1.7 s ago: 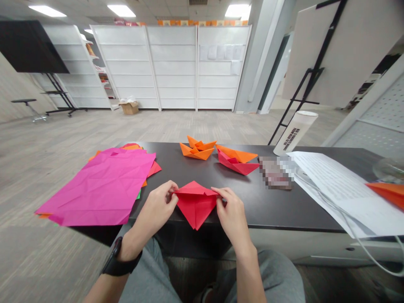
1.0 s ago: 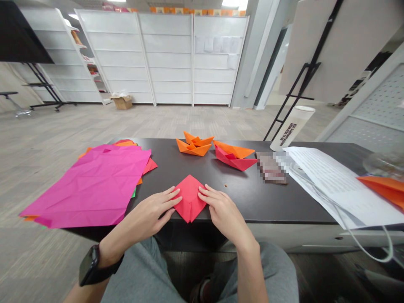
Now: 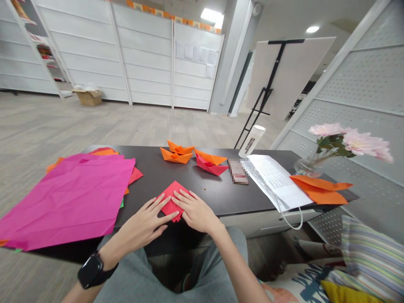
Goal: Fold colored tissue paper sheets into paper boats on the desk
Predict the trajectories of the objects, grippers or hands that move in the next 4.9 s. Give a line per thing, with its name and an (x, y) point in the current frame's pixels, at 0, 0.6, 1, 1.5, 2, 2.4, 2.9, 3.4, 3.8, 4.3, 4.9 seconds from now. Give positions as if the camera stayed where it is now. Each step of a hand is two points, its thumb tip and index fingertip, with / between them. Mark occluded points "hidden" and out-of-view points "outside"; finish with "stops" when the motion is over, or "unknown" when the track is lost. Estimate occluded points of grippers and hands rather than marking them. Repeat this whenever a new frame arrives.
red origami paper boat: (175, 200) (175, 199) (175, 201) (177, 205) (176, 207) (179, 205) (179, 202) (180, 202) (179, 202) (181, 211) (162, 197)
left hand: (163, 222)/(177, 212) (160, 227)/(173, 207) (159, 209)/(165, 202) (162, 211)/(168, 208) (163, 211)/(171, 208) (167, 196)/(170, 192) (175, 215)/(180, 198) (174, 222)/(178, 197) (160, 224)/(163, 199) (164, 220)/(176, 213) (162, 205)/(149, 189)
right hand: (181, 211)/(170, 199) (183, 213)/(173, 198) (187, 208)/(176, 201) (186, 206)/(179, 203) (182, 215)/(174, 202) (189, 197)/(185, 189) (183, 201)/(178, 196) (197, 211)/(192, 196) (196, 210)/(192, 196) (197, 209)/(193, 194) (168, 227)/(164, 207)

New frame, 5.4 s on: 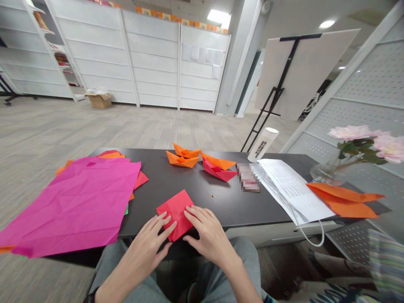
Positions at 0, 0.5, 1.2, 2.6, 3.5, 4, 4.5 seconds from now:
red origami paper boat: (176, 214) (180, 211) (181, 207) (180, 199) (183, 207) (183, 215) (184, 215)
left hand: (165, 239)/(178, 224) (167, 213)/(173, 208) (170, 232)/(180, 213) (182, 208)/(179, 210) (169, 207)/(178, 205) (167, 227)/(182, 217) (174, 229)/(181, 222)
right hand: (187, 235)/(183, 215) (192, 213)/(187, 208) (184, 236)/(178, 215) (187, 213)/(187, 200) (199, 208)/(189, 204) (197, 223)/(185, 215) (191, 230)/(186, 218)

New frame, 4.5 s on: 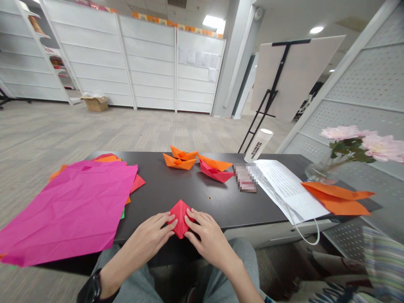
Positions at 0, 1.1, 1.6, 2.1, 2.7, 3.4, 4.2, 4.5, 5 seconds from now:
red origami paper boat: (181, 218) (180, 214) (181, 217) (178, 178) (183, 177) (184, 178) (184, 178) (184, 178) (183, 174)
left hand: (170, 233)/(178, 225) (166, 242)/(185, 229) (172, 234)/(180, 215) (175, 174)/(175, 169) (178, 166)/(179, 168) (177, 170)/(178, 167) (177, 172)/(177, 168) (177, 173)/(175, 167) (173, 167)/(172, 166)
right hand: (188, 233)/(183, 221) (183, 238)/(180, 216) (190, 217)/(187, 203) (186, 171)/(182, 172) (192, 169)/(189, 172) (193, 168)/(191, 170) (193, 168)/(190, 170) (194, 167)/(191, 169) (195, 166)/(192, 166)

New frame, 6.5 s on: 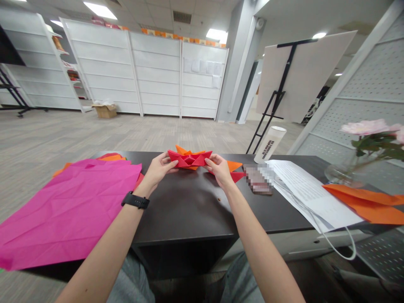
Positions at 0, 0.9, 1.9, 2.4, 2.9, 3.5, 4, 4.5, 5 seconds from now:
red origami paper boat: (189, 160) (188, 159) (186, 164) (187, 160) (186, 157) (187, 159) (178, 157) (182, 167) (180, 171)
left hand: (180, 162)/(177, 155) (178, 164)/(171, 156) (184, 168)/(182, 161) (179, 157)/(179, 159) (173, 152)/(177, 155) (180, 156)/(182, 159) (164, 149)/(167, 154) (174, 160)/(174, 158) (169, 170)/(164, 159)
right hand: (205, 159)/(208, 160) (203, 163)/(211, 163) (191, 171)/(191, 166) (197, 162)/(196, 163) (202, 158)/(200, 160) (197, 162)/(195, 162) (210, 153)/(205, 156) (195, 167)/(196, 159) (191, 178)/(192, 170)

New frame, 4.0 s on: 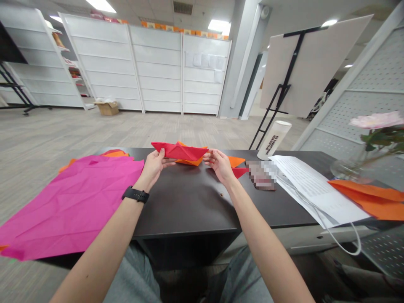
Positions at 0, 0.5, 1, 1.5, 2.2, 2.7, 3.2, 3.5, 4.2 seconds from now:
red origami paper boat: (180, 152) (185, 162) (182, 167) (183, 170) (184, 170) (186, 172) (186, 169) stops
left hand: (166, 145)/(169, 150) (176, 155)/(176, 153) (172, 166)/(166, 155) (172, 164)/(171, 158) (178, 174)/(179, 175) (177, 177)/(177, 180) (178, 173)/(179, 173) (176, 171)/(178, 170) (175, 168)/(178, 164)
right hand: (212, 148)/(207, 152) (198, 162)/(198, 154) (193, 173)/(194, 166) (193, 172)/(194, 169) (189, 170)/(189, 168) (189, 165)/(188, 164) (188, 164)/(185, 165) (185, 160)/(186, 164) (202, 145)/(198, 150)

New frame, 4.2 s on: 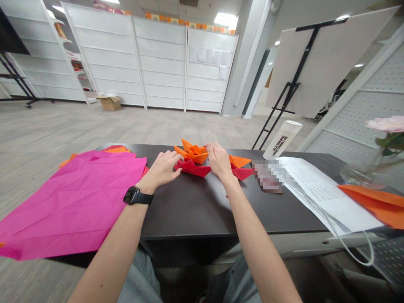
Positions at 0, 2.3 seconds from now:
right hand: (209, 143)/(203, 148) (234, 151)/(234, 147)

